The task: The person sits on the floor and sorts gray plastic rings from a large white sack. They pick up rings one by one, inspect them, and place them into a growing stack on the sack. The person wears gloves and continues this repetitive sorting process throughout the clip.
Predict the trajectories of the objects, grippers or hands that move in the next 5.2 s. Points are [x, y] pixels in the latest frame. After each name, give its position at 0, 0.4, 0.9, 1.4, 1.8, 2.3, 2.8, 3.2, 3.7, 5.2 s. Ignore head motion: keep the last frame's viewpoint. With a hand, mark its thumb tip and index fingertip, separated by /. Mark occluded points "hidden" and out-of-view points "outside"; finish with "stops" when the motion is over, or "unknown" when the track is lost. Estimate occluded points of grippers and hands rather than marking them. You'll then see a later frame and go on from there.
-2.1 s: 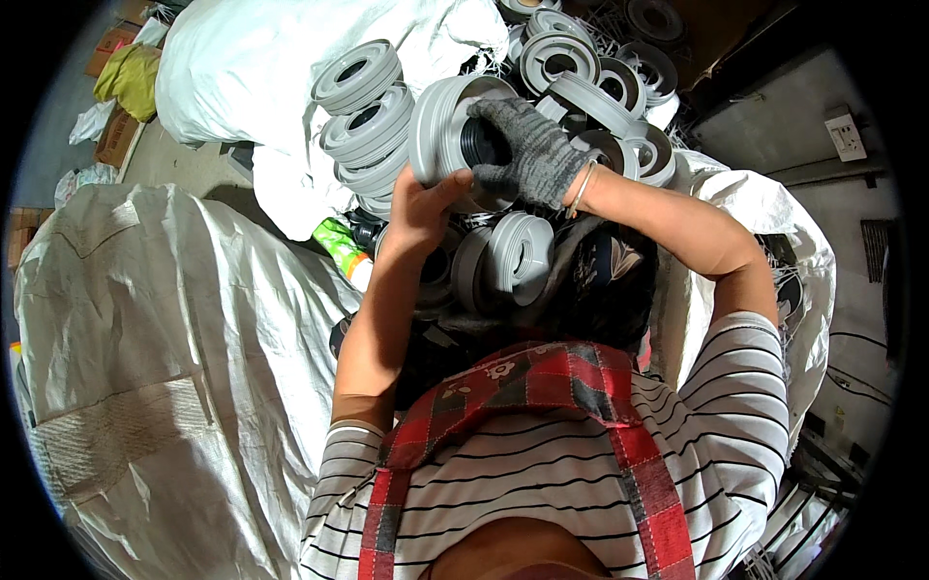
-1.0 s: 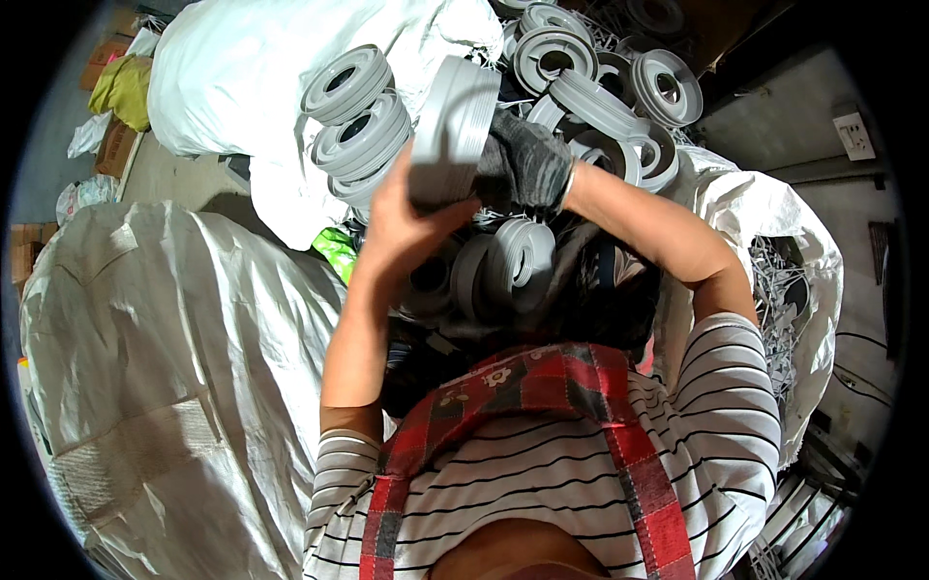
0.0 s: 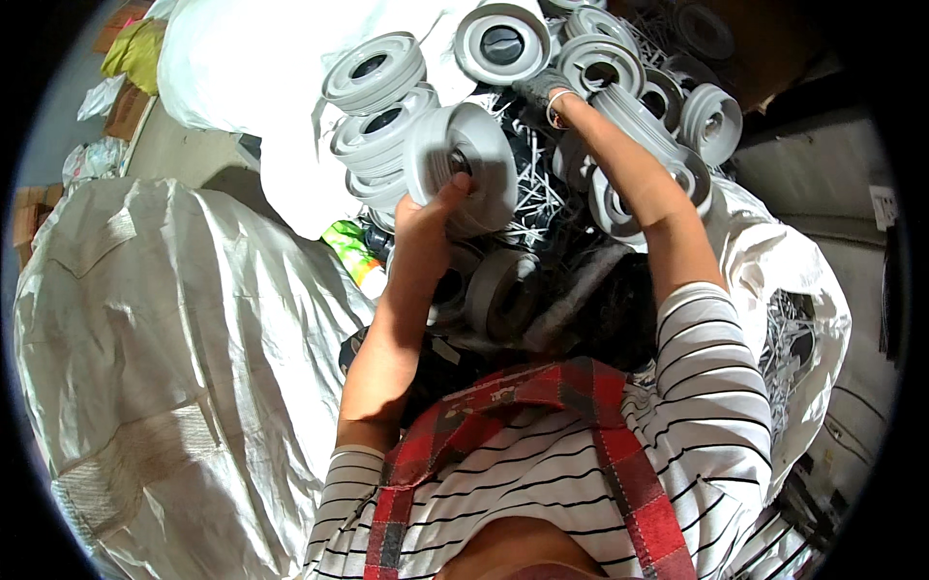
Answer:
gray plastic ring: [460, 168] [452, 169] [467, 185] [503, 235] [490, 227] [522, 196] [537, 316] stops
gray plastic ring: [636, 123] [636, 123] [636, 123] [636, 123] [636, 123] [636, 123] [563, 121] [464, 169] [492, 177] [523, 228]
black threaded cap: hidden hidden [492, 132] [519, 194] [517, 177] [534, 241] [547, 294] stops
black threaded cap: hidden hidden hidden hidden hidden hidden hidden hidden [507, 170] [539, 225]
left hand: [460, 181]/[469, 175] [457, 183]/[464, 179] [459, 181]/[469, 173] [478, 217]/[500, 193] [504, 226]/[498, 202] [544, 261]/[511, 197] [507, 198]/[512, 185] [492, 181]/[479, 164] [481, 180]/[494, 168] [506, 231]/[518, 227]
right hand: [515, 92]/[523, 85] [494, 88]/[504, 77] [508, 148]/[510, 116] [529, 229]/[496, 168] [507, 204]/[523, 188] [556, 166]/[562, 173] [571, 177]/[585, 156] [515, 156]/[500, 143] [526, 201]/[528, 176] [559, 247]/[526, 185]

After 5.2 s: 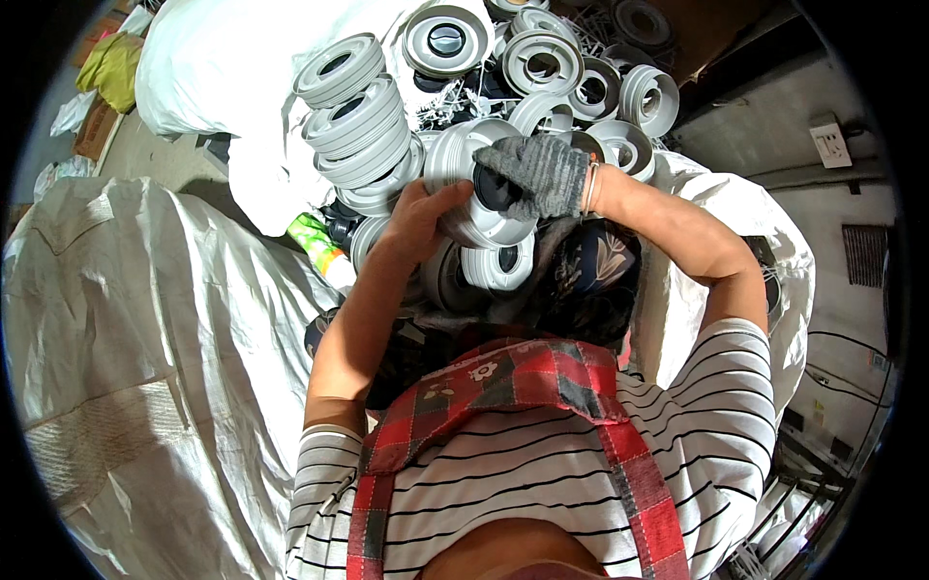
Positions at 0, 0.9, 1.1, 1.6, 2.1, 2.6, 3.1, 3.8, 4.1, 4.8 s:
gray plastic ring: [479, 184] [484, 210] [484, 196] [465, 163] [471, 168] [480, 188] [486, 195] [472, 179] [469, 166] [466, 163]
black threaded cap: [493, 186] [488, 208] [494, 196] [489, 163] [497, 176] [496, 191] [492, 195] [488, 172] [490, 158] [498, 155]
left hand: [463, 183]/[474, 185] [455, 173]/[468, 187] [455, 174]/[470, 185] [483, 198]/[468, 175] [493, 204]/[465, 175] [475, 201]/[475, 189] [463, 197]/[473, 184] [452, 180]/[467, 184] [469, 193]/[472, 179] [489, 218]/[460, 164]
right hand: [514, 205]/[480, 150] [511, 221]/[483, 205] [508, 214]/[483, 176] [475, 193]/[489, 138] [485, 162]/[489, 196] [503, 217]/[483, 166] [518, 211]/[485, 191] [494, 199]/[480, 143] [480, 187]/[497, 136] [472, 183]/[483, 144]

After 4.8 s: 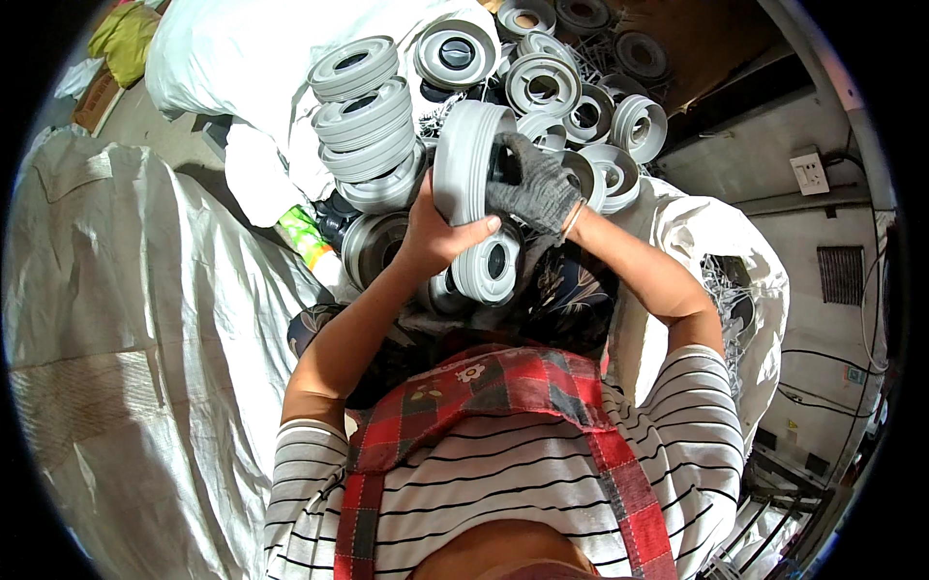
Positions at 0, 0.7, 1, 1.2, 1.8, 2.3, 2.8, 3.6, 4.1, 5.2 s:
gray plastic ring: [472, 167] [461, 167] [494, 179] [466, 178] [500, 224] [465, 174] [444, 171] stops
black threaded cap: [502, 162] [482, 168] [489, 175] [494, 180] [515, 224] [507, 169] [449, 164] [479, 170] [483, 178] [488, 173]
left hand: [489, 219]/[466, 167] [488, 217]/[468, 168] [503, 240]/[471, 178] [491, 231]/[467, 180] [490, 208]/[493, 195] [460, 168]/[446, 135] [457, 179]/[472, 145] [481, 176]/[485, 157] [482, 177]/[489, 159] [498, 203]/[476, 153]
right hand: [477, 185]/[488, 151] [486, 182]/[488, 180] [478, 196]/[484, 173] [483, 204]/[498, 143] [504, 258]/[510, 199] [487, 212]/[515, 130] [448, 166]/[454, 124] [473, 176]/[471, 151] [475, 176]/[471, 155] [513, 127]/[485, 137]

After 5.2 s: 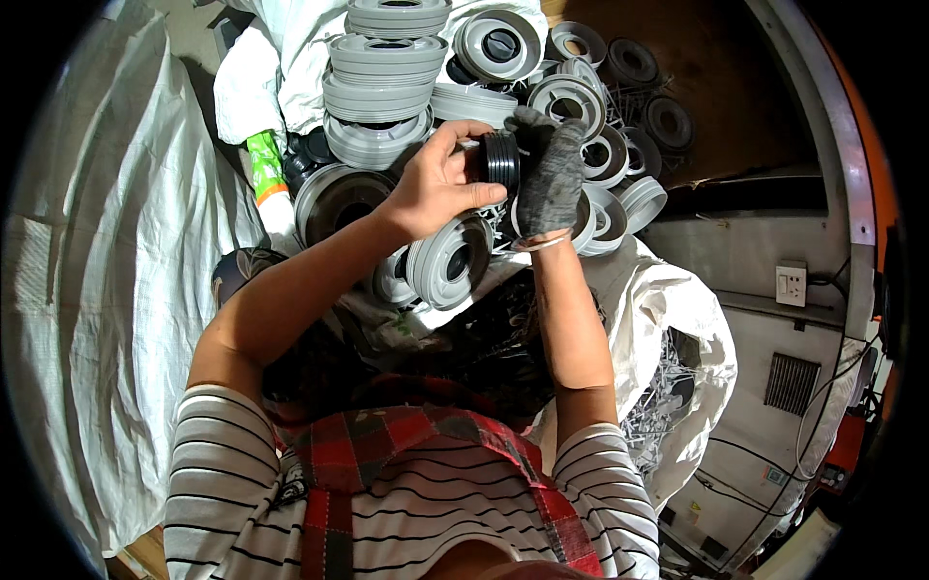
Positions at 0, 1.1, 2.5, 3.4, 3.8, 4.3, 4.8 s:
gray plastic ring: [473, 104] [473, 104] [473, 104] [460, 102] [475, 111] [456, 156] [459, 166]
black threaded cap: [498, 161] [489, 166] [478, 189] hidden hidden [487, 151] [474, 174]
left hand: [498, 196]/[495, 135] [483, 200]/[484, 132] [479, 231]/[472, 164] [418, 160]/[401, 134] [457, 140]/[447, 138] [448, 160]/[461, 148] [455, 177]/[461, 165]
right hand: [546, 124]/[510, 124] [490, 158]/[492, 127] [478, 174]/[473, 162] [469, 120]/[494, 100] [488, 167]/[506, 164] [471, 152]/[509, 121] [459, 204]/[479, 137]

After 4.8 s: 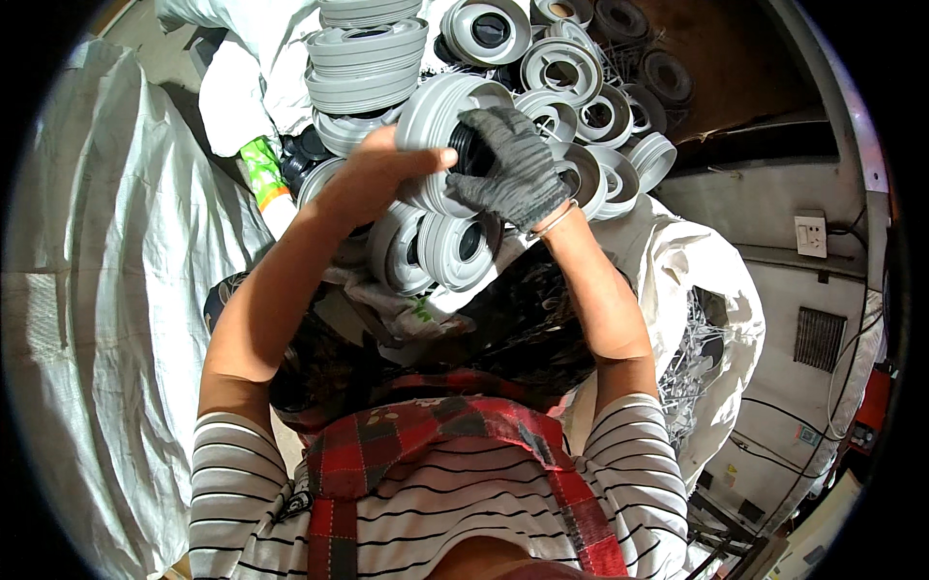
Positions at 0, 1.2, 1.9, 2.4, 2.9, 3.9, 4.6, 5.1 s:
gray plastic ring: hidden hidden [465, 129] [465, 97] [360, 86] [445, 127] [465, 116] [466, 120]
gray plastic ring: [453, 144] [480, 148] [422, 210] [400, 230] stops
black threaded cap: [470, 149] [465, 140] [428, 203] [402, 220] stops
black threaded cap: hidden hidden hidden hidden hidden [476, 131] [501, 128] [512, 132]
left hand: [449, 156]/[456, 143] [452, 242]/[463, 161] [435, 262]/[432, 235] [425, 122]/[421, 124] [404, 109]/[418, 121] [440, 122]/[458, 122] [478, 143]/[465, 131] [488, 195]/[464, 126]
right hand: [460, 182]/[471, 112] [475, 175]/[470, 137] [447, 156]/[455, 135] [460, 146]/[480, 96] [458, 86]/[472, 78] [466, 164]/[489, 94] [463, 163]/[493, 92] [467, 137]/[481, 98]

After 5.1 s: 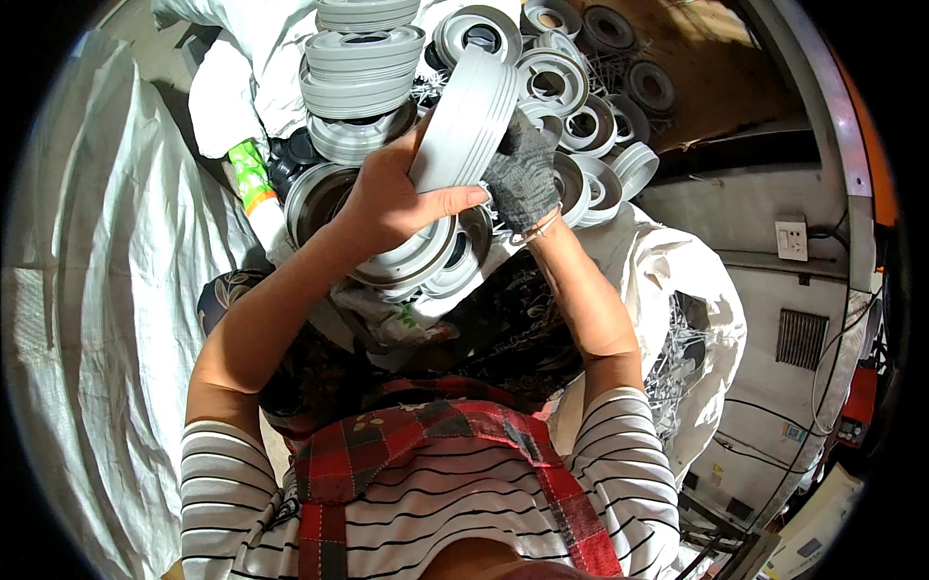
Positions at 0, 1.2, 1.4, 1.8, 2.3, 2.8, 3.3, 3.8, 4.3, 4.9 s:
gray plastic ring: [464, 128] [426, 144] [387, 155] [421, 139] [411, 133] [396, 188] [378, 208] stops
gray plastic ring: [540, 125] [540, 125] [540, 125] [540, 125] [540, 125] [528, 132] [473, 79] [444, 39] [476, 104] [477, 116]
black threaded cap: [505, 141] [467, 157] [410, 165] [466, 145] [456, 154] [389, 182] [375, 204] stops
black threaded cap: hidden hidden hidden hidden hidden hidden hidden hidden [496, 104] [495, 127]
left hand: [481, 202]/[458, 133] [433, 201]/[420, 154] [392, 154]/[387, 121] [424, 161]/[408, 126] [413, 185]/[391, 123] [421, 187]/[403, 160] [504, 115]/[474, 82] [479, 82]/[448, 63] [480, 101]/[487, 95] [488, 126]/[488, 112]
right hand: [459, 145]/[473, 106] [428, 175]/[441, 131] [410, 193]/[428, 124] [421, 168]/[432, 121] [436, 145]/[431, 131] [504, 134]/[509, 133] [486, 151]/[484, 130] [469, 122]/[480, 118] [494, 134]/[512, 101] [483, 157]/[495, 93]

